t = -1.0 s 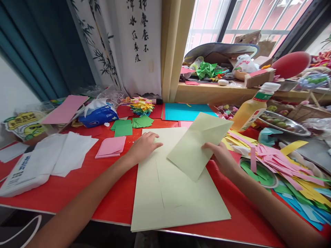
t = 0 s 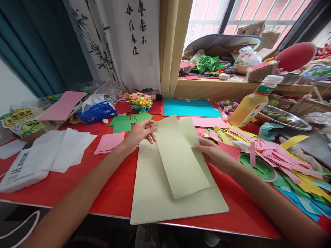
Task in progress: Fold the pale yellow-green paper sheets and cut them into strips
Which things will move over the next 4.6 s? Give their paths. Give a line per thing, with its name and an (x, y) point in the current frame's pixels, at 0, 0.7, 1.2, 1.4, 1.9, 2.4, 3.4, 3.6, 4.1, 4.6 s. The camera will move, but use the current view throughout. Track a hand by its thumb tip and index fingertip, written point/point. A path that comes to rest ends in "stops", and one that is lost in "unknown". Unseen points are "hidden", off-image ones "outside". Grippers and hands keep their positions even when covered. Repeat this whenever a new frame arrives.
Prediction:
creased pale yellow-green paper: (190, 153) (183, 162) (180, 164) (179, 164) (178, 165) (177, 162) (177, 161) (177, 161) (178, 161) (179, 150)
folded pale yellow-green paper rectangle: (180, 158) (178, 163) (179, 164) (177, 166) (176, 166) hidden hidden hidden hidden hidden
left hand: (159, 128)/(157, 124) (160, 128)/(157, 128) (160, 128)/(162, 122) (159, 127)/(162, 122) (158, 126)/(160, 122) (156, 125)/(158, 122) (154, 124)/(158, 121) (156, 125)/(159, 121) (157, 125)/(160, 119) (169, 135)/(168, 140)
right hand: (194, 148)/(186, 139) (188, 148)/(180, 142) (190, 145)/(183, 142) (189, 145)/(183, 141) (189, 146)/(182, 143) (185, 152)/(176, 146) (185, 152)/(177, 147) (185, 152)/(177, 147) (185, 153)/(177, 147) (188, 147)/(180, 141)

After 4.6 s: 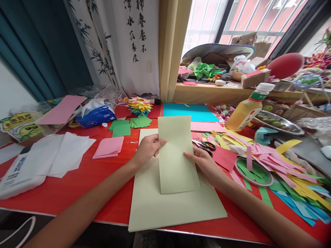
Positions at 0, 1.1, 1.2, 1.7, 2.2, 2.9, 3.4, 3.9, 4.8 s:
creased pale yellow-green paper: (177, 154) (166, 134) (165, 133) (161, 130) (156, 127) (143, 116) (146, 113) stops
black-handled scissors: (204, 145) (199, 146) (199, 144) (193, 147) (198, 143) (193, 153) (194, 155) (193, 156) (190, 156)
left hand: (167, 140)/(166, 145) (164, 140)/(165, 140) (164, 140)/(164, 140) (160, 136)/(160, 136) (156, 134)/(156, 135) (147, 127)/(147, 126) (150, 127)/(150, 125) stops
right hand: (186, 152)/(178, 145) (205, 152)/(209, 150) (205, 151)/(208, 149) (193, 155)/(192, 152) (194, 145)/(191, 147) (188, 155)/(194, 165) (188, 157)/(196, 167) (188, 157)/(195, 169) (184, 160)/(196, 169)

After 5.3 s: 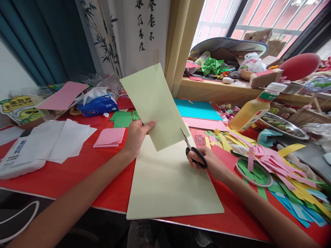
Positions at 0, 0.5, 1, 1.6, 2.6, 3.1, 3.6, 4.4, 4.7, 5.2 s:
creased pale yellow-green paper: (154, 107) (154, 108) (154, 108) (158, 110) (161, 113) (160, 113) (162, 115) (166, 119) (165, 118) (167, 121)
left hand: (158, 121)/(158, 118) (157, 122)/(158, 117) (158, 122)/(159, 118) (160, 123)/(160, 120) (162, 126)/(163, 124) (161, 125)/(162, 126) (164, 127)/(164, 127) (165, 127)/(166, 129) (165, 128)/(166, 129) (167, 130)/(169, 130)

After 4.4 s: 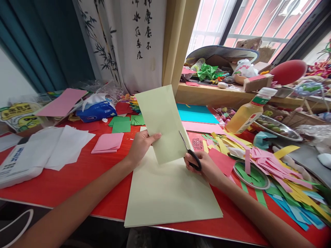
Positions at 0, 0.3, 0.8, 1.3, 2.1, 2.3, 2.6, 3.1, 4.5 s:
creased pale yellow-green paper: (163, 124) (162, 123) (165, 126) (165, 127) (170, 133) (170, 133) (170, 133) (171, 136) (175, 141)
left hand: (162, 132)/(164, 134) (163, 133)/(164, 134) (165, 135)/(166, 135) (166, 136)/(167, 135) (169, 140)/(170, 139) (169, 140)/(170, 139) (169, 141)/(171, 139) (170, 142)/(172, 140) (174, 147)/(177, 146)
right hand: (184, 154)/(192, 169) (184, 155)/(193, 169) (186, 153)/(192, 168) (186, 153)/(194, 167) (187, 153)/(198, 162) stops

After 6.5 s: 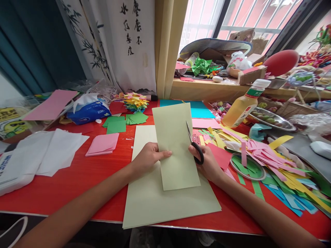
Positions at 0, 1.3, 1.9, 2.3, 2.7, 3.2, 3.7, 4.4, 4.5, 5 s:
creased pale yellow-green paper: (175, 146) (179, 153) (181, 155) (182, 161) (182, 159) (181, 160) (182, 177) stops
black-handled scissors: (194, 146) (198, 144) (199, 143) (203, 141) (200, 140) (209, 134) (199, 140) stops
left hand: (174, 154)/(178, 150) (178, 159)/(181, 156) (178, 161)/(181, 160) (179, 165)/(180, 166) (180, 163)/(182, 163) (178, 163)/(181, 162) (169, 139)/(174, 140) (166, 138)/(167, 128) (166, 138)/(168, 129) (166, 139)/(167, 131)
right hand: (188, 147)/(198, 157) (191, 146)/(198, 157) (192, 143)/(199, 156) (195, 141)/(201, 155) (195, 139)/(200, 152) (196, 137)/(193, 137) (188, 147)/(187, 149) (188, 148)/(189, 150) (188, 148)/(188, 151) (187, 149)/(186, 149)

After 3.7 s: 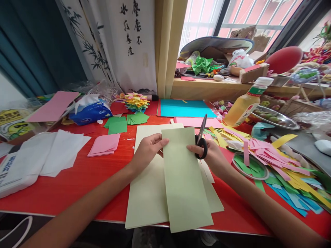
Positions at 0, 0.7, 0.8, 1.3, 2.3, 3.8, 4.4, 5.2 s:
creased pale yellow-green paper: (184, 176) (185, 177) (185, 177) (184, 178) (181, 177) (176, 166) (180, 167) (181, 169)
black-handled scissors: (201, 140) (201, 140) (201, 140) (200, 141) (203, 137) (194, 151) stops
left hand: (171, 139)/(175, 140) (168, 138)/(169, 128) (168, 138)/(169, 129) (168, 138)/(169, 131) (166, 138)/(167, 131) (169, 141)/(170, 136) (170, 142)/(173, 138) (170, 144)/(173, 140)
right hand: (189, 146)/(188, 148) (190, 148)/(190, 150) (189, 148)/(190, 150) (189, 149)/(188, 149) (192, 143)/(191, 145) (184, 153)/(198, 164) (184, 153)/(199, 160) (183, 153)/(198, 161)

